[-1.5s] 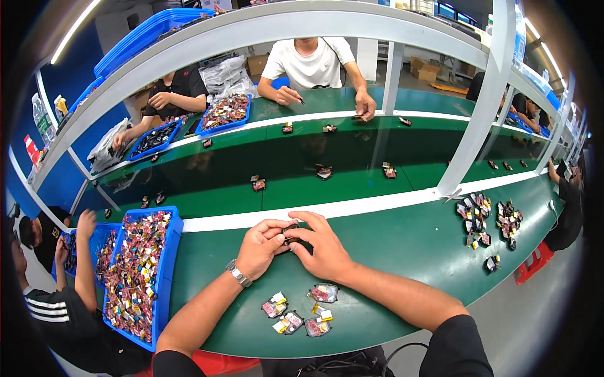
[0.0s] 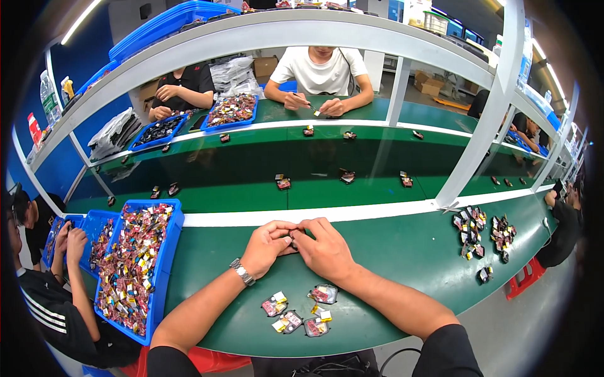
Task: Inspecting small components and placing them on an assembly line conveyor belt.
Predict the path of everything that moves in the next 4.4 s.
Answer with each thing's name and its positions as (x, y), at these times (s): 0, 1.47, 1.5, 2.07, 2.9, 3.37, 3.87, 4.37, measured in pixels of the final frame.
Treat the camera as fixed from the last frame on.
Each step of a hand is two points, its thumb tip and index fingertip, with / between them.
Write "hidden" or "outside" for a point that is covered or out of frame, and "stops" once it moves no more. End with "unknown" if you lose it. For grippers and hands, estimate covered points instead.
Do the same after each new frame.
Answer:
small black component with red circuit board: (293, 239) (349, 190) stops
small black component with red circuit board: (347, 175) (362, 189) (358, 197) (327, 271) stops
small black component with red circuit board: (406, 179) (406, 179) (406, 179) (423, 175) (344, 230) (326, 224) (292, 247) (292, 247)
small black component with red circuit board: (283, 182) (283, 182) (283, 182) (283, 182) (283, 182) (283, 182) (333, 178) (276, 232)
left hand: (290, 240)/(295, 228) (291, 240)/(297, 230) (290, 240)/(296, 230) (293, 242)/(300, 235) (290, 243)/(297, 236) (289, 233)/(294, 228) (271, 220)/(273, 218) (271, 215)/(286, 217)
right hand: (301, 243)/(300, 234) (361, 196)/(369, 179) (358, 205)/(364, 186) (418, 179)/(429, 172) (323, 237)/(326, 222) (319, 234)/(322, 209) (330, 187)/(341, 170) (304, 233)/(296, 207)

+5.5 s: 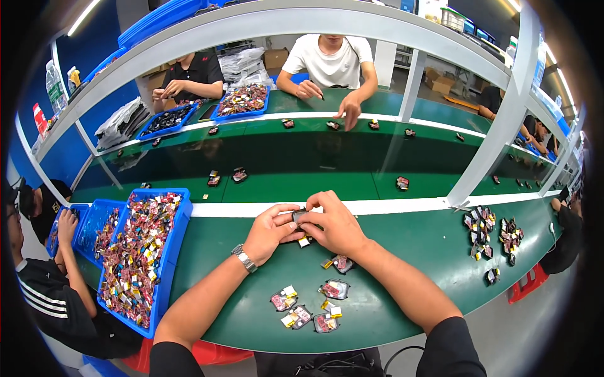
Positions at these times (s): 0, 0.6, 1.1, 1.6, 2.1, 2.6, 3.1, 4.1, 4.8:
small black component with red circuit board: (300, 217) (305, 216) (311, 216) (310, 215) (313, 214) (307, 214) (300, 218) (299, 221) (320, 170)
left hand: (295, 224)/(299, 209) (294, 224)/(298, 209) (291, 221)/(297, 210) (290, 221)/(296, 210) (291, 220)/(295, 209) (292, 220)/(297, 209) (294, 218)/(298, 207) (293, 219)/(294, 211) (286, 213)/(289, 208)
right hand: (307, 227)/(304, 221) (305, 229)/(306, 225) (300, 228)/(299, 222) (300, 227)/(296, 220) (301, 227)/(297, 221) (302, 227)/(296, 220) (305, 221)/(305, 215) (303, 221)/(300, 215) (320, 175)/(330, 160)

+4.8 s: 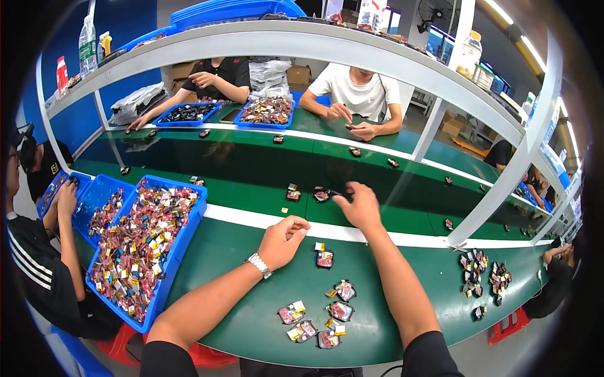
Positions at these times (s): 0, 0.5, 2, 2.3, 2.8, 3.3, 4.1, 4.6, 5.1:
small black component with red circuit board: (343, 196) (449, 218) stops
small black component with red circuit board: (322, 194) (314, 222) (320, 243) (318, 244) (321, 244) (319, 248) (320, 246) (322, 246) (324, 241)
left hand: (302, 230)/(305, 227) (287, 211)/(295, 216) (313, 243)/(321, 229) (312, 248)/(319, 233) (314, 251)/(320, 232) (313, 246)/(314, 244) (310, 242)/(315, 235) stops
right hand: (337, 199)/(348, 187) (319, 235)/(316, 196) (328, 252)/(323, 242) (324, 257)/(324, 247) (326, 251)/(323, 246) (324, 253)/(322, 249) (321, 253)/(317, 246) stops

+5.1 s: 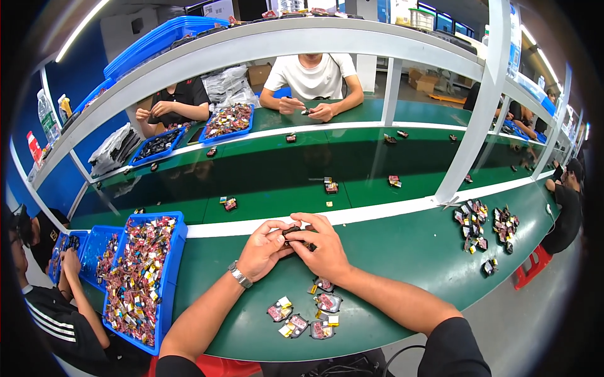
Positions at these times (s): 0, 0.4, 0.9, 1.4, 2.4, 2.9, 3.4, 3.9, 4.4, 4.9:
small black component with red circuit board: (293, 234) (289, 232) (288, 231) (285, 236) (285, 241) (283, 239) (285, 240) (292, 234) (368, 185) (368, 185)
small black component with red circuit board: (330, 186) (330, 186) (330, 186) (330, 186) (330, 186) (330, 186) (330, 186) (330, 186) (370, 168) (350, 180)
left hand: (282, 237)/(286, 226) (279, 236)/(282, 225) (279, 234)/(283, 223) (285, 236)/(289, 226) (287, 236)/(290, 228) (290, 241)/(294, 228) (288, 237)/(292, 227) (289, 237)/(289, 224) (278, 237)/(281, 228) (274, 226)/(279, 222)
right hand: (295, 243)/(289, 235) (293, 244)/(286, 235) (299, 240)/(294, 232) (298, 244)/(296, 234) (294, 244)/(295, 236) (298, 240)/(296, 233) (300, 233)/(297, 225) (297, 232)/(297, 225) (361, 174)/(372, 163) (353, 187)/(363, 171)

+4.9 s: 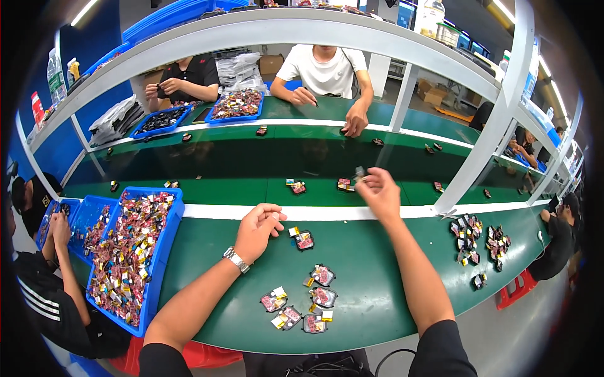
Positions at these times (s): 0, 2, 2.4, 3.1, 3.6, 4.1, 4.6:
small black component with red circuit board: (361, 176) (304, 226) (307, 225) stops
left hand: (275, 214)/(281, 211) (290, 233)/(296, 218) (289, 230)/(295, 219) stops
right hand: (358, 185)/(369, 170) (301, 240)/(301, 237) (299, 237)/(298, 231) (299, 234)/(296, 228) stops

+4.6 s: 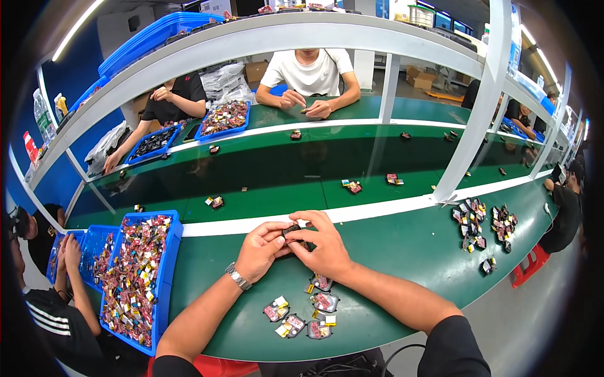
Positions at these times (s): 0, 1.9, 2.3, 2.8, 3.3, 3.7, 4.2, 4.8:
small black component with red circuit board: (292, 232) (283, 237) (287, 235) (292, 236) (345, 189) (341, 193) stops
small black component with red circuit board: (353, 187) (353, 187) (353, 187) (353, 187) (353, 187) (395, 181) (234, 249) (242, 242)
left hand: (282, 237)/(287, 224) (283, 235)/(287, 224) (284, 235)/(288, 227) (286, 240)/(288, 228) (275, 233)/(276, 219) (268, 230)/(273, 224) (263, 219)/(279, 223) (277, 232)/(282, 217)

